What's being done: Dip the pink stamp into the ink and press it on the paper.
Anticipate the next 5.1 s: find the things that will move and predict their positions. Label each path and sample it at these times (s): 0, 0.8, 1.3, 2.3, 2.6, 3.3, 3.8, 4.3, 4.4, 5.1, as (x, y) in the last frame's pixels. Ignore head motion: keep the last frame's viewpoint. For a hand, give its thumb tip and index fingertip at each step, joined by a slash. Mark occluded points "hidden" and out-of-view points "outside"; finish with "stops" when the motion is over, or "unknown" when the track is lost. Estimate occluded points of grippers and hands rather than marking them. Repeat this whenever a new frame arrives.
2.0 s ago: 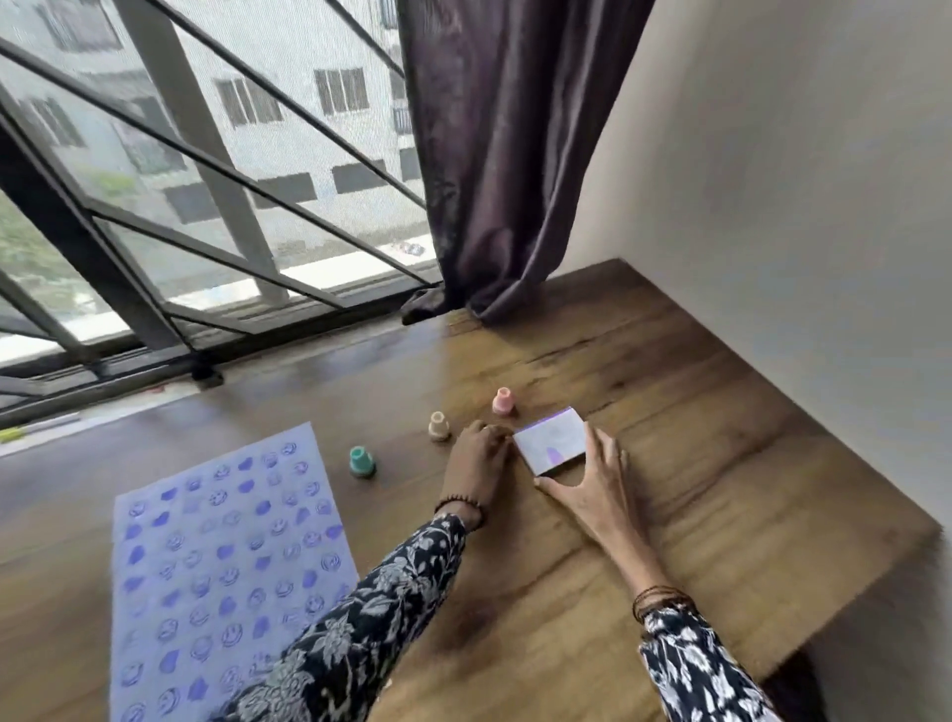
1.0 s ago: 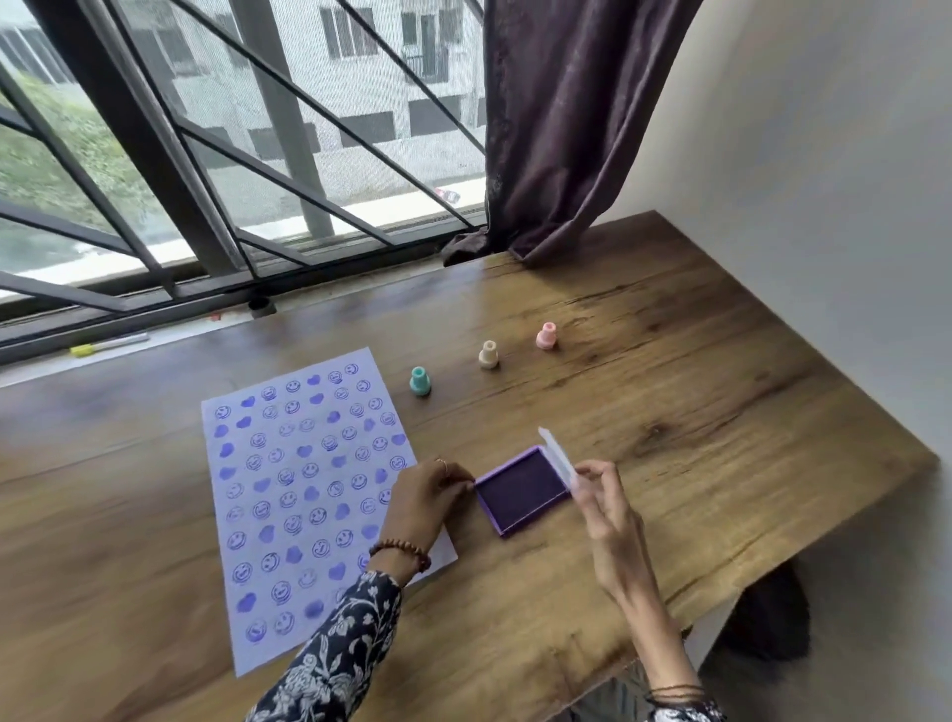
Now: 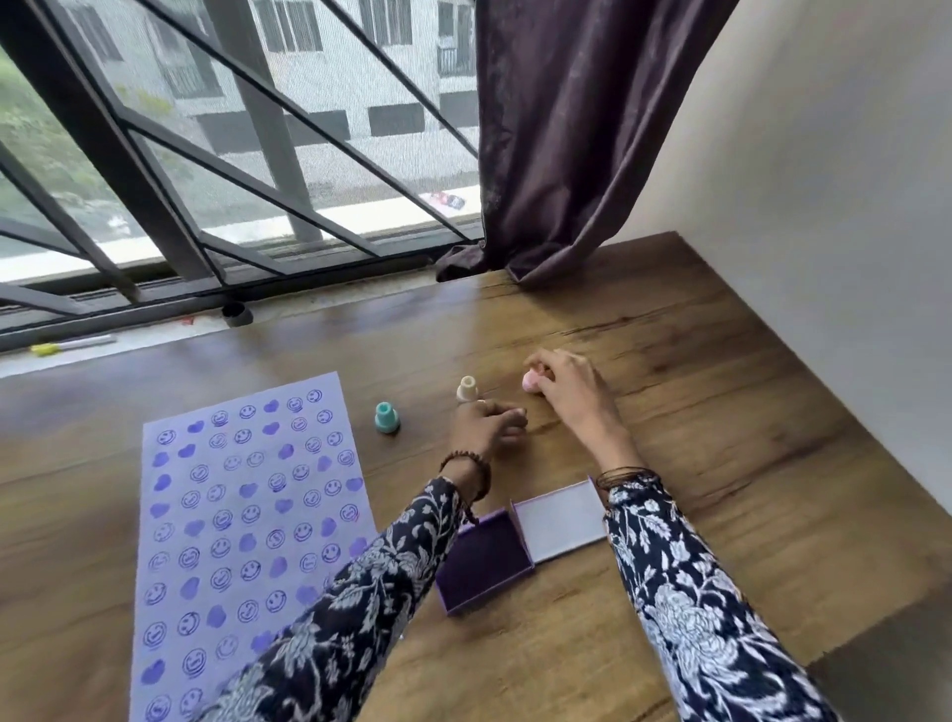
pink stamp: (533, 381) (477, 473) (479, 479) (494, 549) (484, 574) (404, 617) (291, 684) (294, 668) (295, 668) (459, 519)
pink stamp cap with yellow smiley: hidden (461, 475) (460, 477) (426, 483) stops
left hand: (522, 415)/(524, 414) (452, 489)/(463, 474) (461, 485)/(463, 468) (463, 608)/(443, 524) (462, 608)/(442, 528) (280, 639)/(285, 558) (234, 657)/(235, 570) (232, 655)/(233, 569) (232, 655)/(232, 569) (396, 504)/(411, 476)
right hand: (533, 376)/(527, 360) (486, 464)/(476, 473) (497, 462)/(469, 480) (490, 545)/(482, 550) (486, 552)/(478, 555) (383, 621)/(384, 619) (273, 688)/(277, 673) (286, 659)/(295, 661) (285, 661)/(295, 663) (452, 518)/(445, 515)

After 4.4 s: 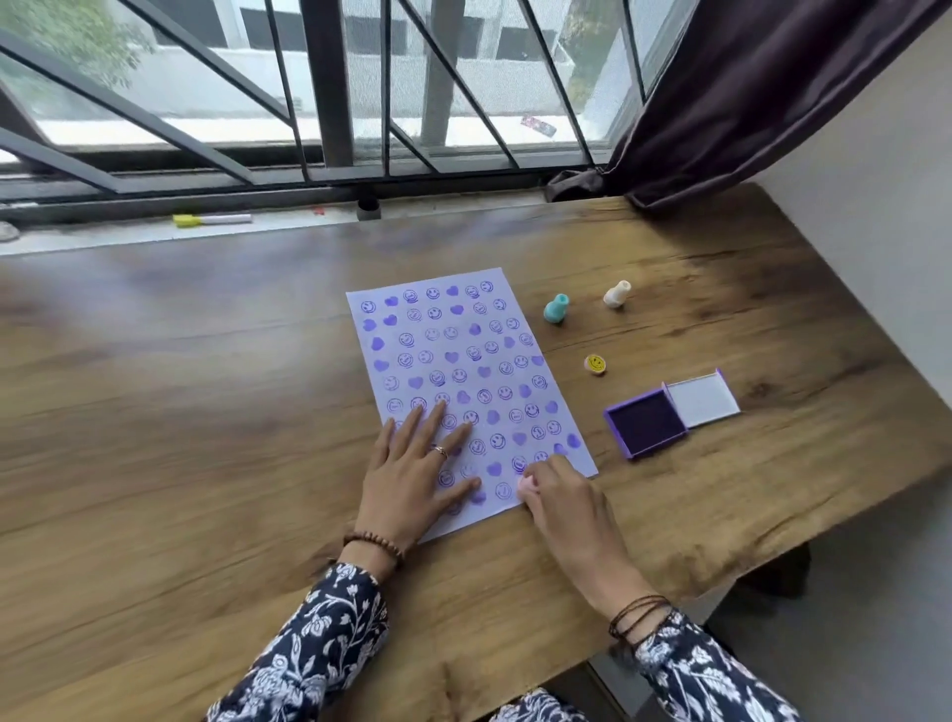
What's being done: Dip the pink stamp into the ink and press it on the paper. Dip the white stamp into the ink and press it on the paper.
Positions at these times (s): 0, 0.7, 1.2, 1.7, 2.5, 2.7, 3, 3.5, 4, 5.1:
pink stamp: (527, 487) (665, 379) (670, 358) (666, 355) (674, 353) (668, 351) (683, 321) (684, 299) (674, 286) (672, 288)
white stamp: (617, 295) (617, 295) (617, 295) (617, 295) (617, 295) (617, 295) (617, 295) (617, 295) (617, 295) (680, 358)
pink stamp cap with yellow smiley: (595, 365) (596, 366) (616, 352) (627, 358) (642, 354) (636, 352) (655, 328) hidden hidden hidden
left hand: (477, 475)/(468, 412) (594, 372)/(598, 353) (627, 351)/(642, 353) (638, 348)/(656, 355) (660, 350)/(668, 358) (649, 348)/(659, 351) (668, 333)/(673, 323) (690, 306)/(675, 294) (672, 301)/(662, 304) (677, 360)/(681, 341)
right hand: (528, 478)/(528, 482) (662, 377)/(662, 373) (667, 370)/(678, 355) (670, 368)/(697, 350) (674, 367)/(689, 340) (679, 358)/(672, 337) (726, 308)/(698, 300) (680, 312)/(688, 288) (678, 300)/(687, 285) (689, 344)/(689, 359)

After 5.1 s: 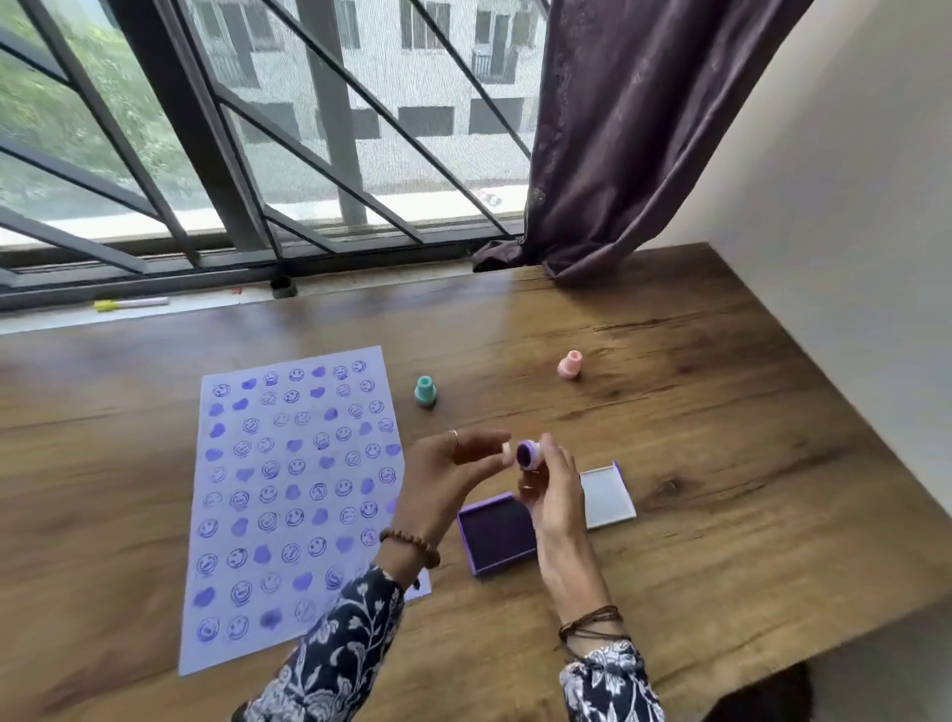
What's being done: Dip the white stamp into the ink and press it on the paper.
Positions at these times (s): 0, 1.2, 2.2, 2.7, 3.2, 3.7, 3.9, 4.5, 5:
white stamp: (530, 454) (505, 539) (363, 608) (352, 601) (396, 565) (509, 488) (511, 487) (483, 464) (486, 436)
white stamp cap with orange heart: (506, 450) (450, 487) (450, 487) (450, 487) (450, 487) (447, 483) (450, 477) (466, 463) (474, 445)
left hand: (512, 459)/(513, 438) (480, 567)/(474, 494) (298, 611)/(320, 533) (301, 608)/(321, 530) (297, 593)/(316, 519) (445, 485)/(457, 466) (454, 488)/(457, 477) (461, 459)/(471, 459) (475, 452)/(477, 438)
right hand: (541, 438)/(530, 457) (514, 527)/(505, 522) (352, 610)/(363, 598) (349, 590)/(364, 577) (381, 566)/(391, 558) (510, 488)/(506, 487) (511, 491)/(509, 479) (482, 481)/(485, 456) (488, 445)/(489, 421)

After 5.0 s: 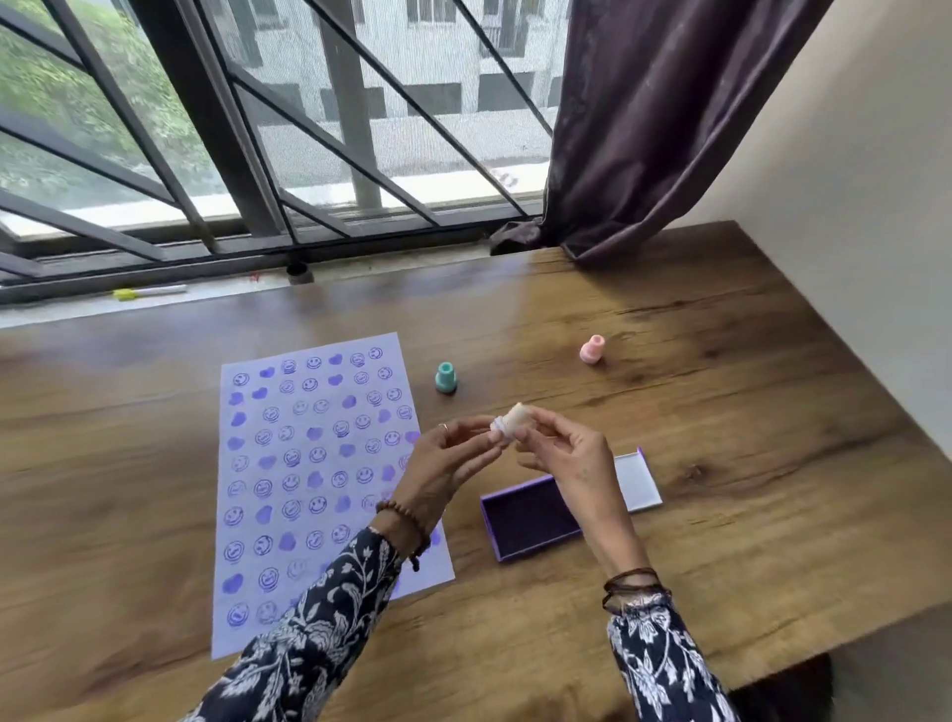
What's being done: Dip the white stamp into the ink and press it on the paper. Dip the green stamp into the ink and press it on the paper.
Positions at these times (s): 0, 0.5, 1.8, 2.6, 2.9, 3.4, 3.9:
white stamp: (512, 423) (532, 362) stops
green stamp: (446, 377) (446, 377) (477, 411) (589, 493) (553, 516) (517, 528) (424, 580)
green stamp cap with yellow smiley: hidden hidden (465, 415) (465, 466) stops
left hand: (500, 439)/(502, 425) (531, 368)/(524, 359) (458, 420)/(465, 403) (517, 559)/(504, 473) (515, 556)/(503, 476) (424, 525)/(427, 472) (375, 574)/(386, 499)
right hand: (514, 432)/(514, 408) (532, 377)/(531, 356) (483, 410)/(474, 404) (579, 497)/(575, 479) (554, 506)/(552, 494) (504, 543)/(510, 516) (415, 576)/(427, 567)

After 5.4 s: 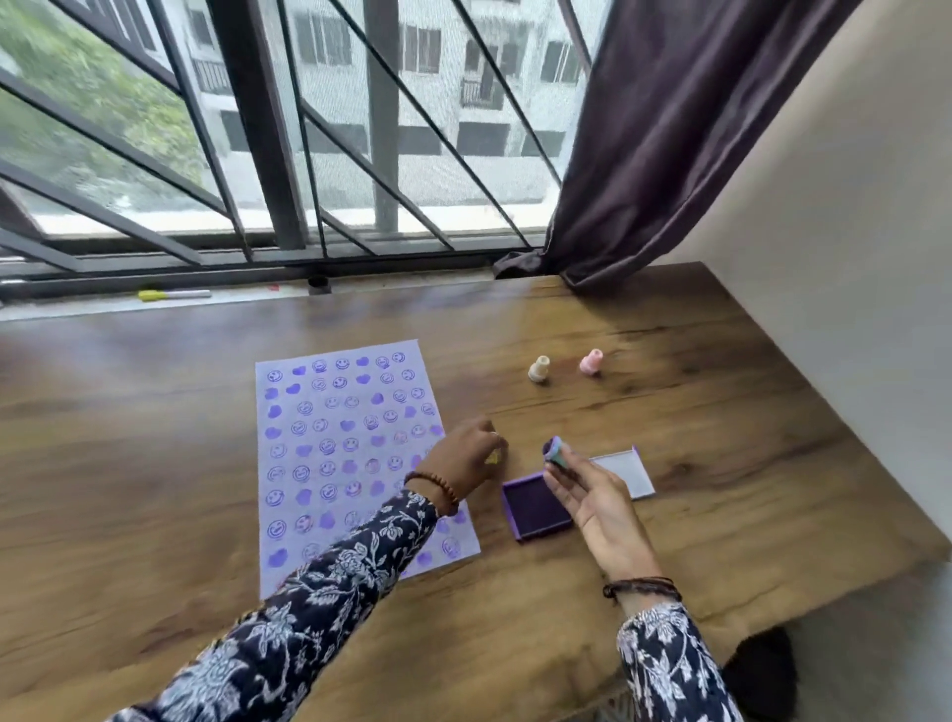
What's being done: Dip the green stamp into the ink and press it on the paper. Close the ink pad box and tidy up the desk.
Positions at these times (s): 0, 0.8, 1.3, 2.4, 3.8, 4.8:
white ink pad lid: (620, 475) (620, 475) (620, 475) (620, 475) (610, 472) (556, 501)
green stamp: (558, 454) (552, 447) (541, 439) (476, 391) (472, 375) (472, 375)
green stamp cap with yellow smiley: (494, 454) (509, 445) (519, 438) hidden hidden hidden
left hand: (495, 459)/(504, 442) (506, 438)/(515, 433) (515, 430)/(531, 432) (476, 403)/(475, 387) (533, 533)/(507, 475) (496, 495)/(504, 475)
right hand: (561, 451)/(552, 448) (547, 449)/(546, 437) (535, 452)/(542, 433) (485, 400)/(485, 374) (648, 477)/(648, 475) (533, 528)/(574, 487)

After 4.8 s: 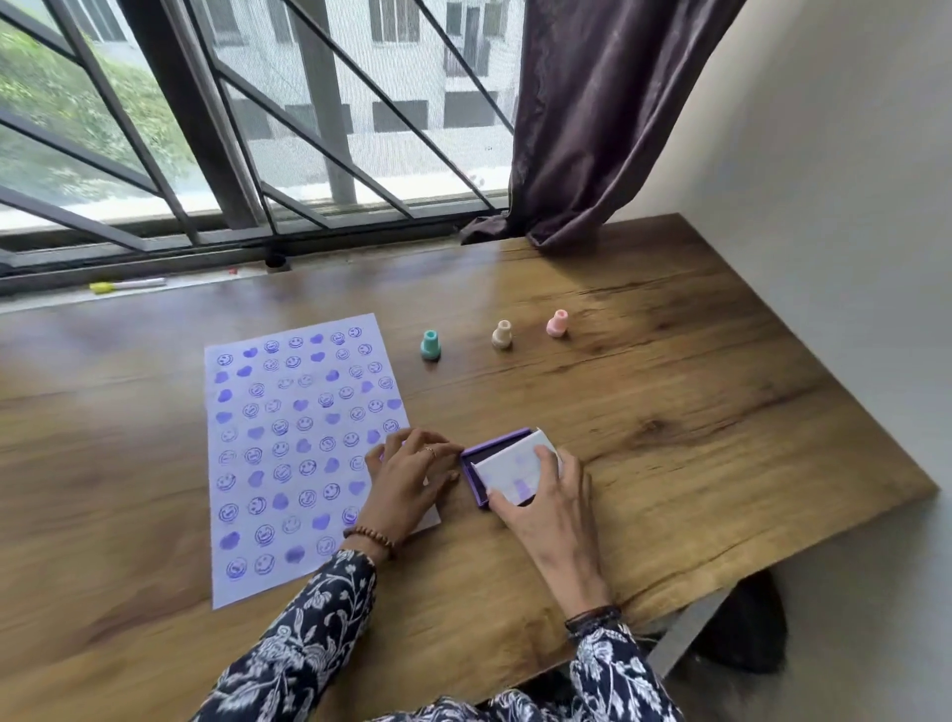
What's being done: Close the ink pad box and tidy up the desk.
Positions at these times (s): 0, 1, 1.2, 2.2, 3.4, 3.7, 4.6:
purple ink pad base: (503, 466) (503, 466) (503, 466) (501, 469) (591, 398) (624, 356) (616, 363)
white ink pad lid: (518, 467) (509, 484) (509, 485) (499, 470) (593, 392) (626, 350) (614, 357)
left hand: (454, 465)/(462, 445) (453, 466)/(460, 448) (453, 467)/(460, 449) (452, 469)/(460, 448) (572, 417)/(548, 388) (605, 375)/(579, 359) (308, 499)/(308, 469)
right hand: (493, 496)/(536, 452) (481, 504)/(532, 472) (476, 506)/(533, 471) (469, 483)/(526, 451) (603, 414)/(617, 393) (635, 373)/(644, 358) (404, 486)/(414, 446)

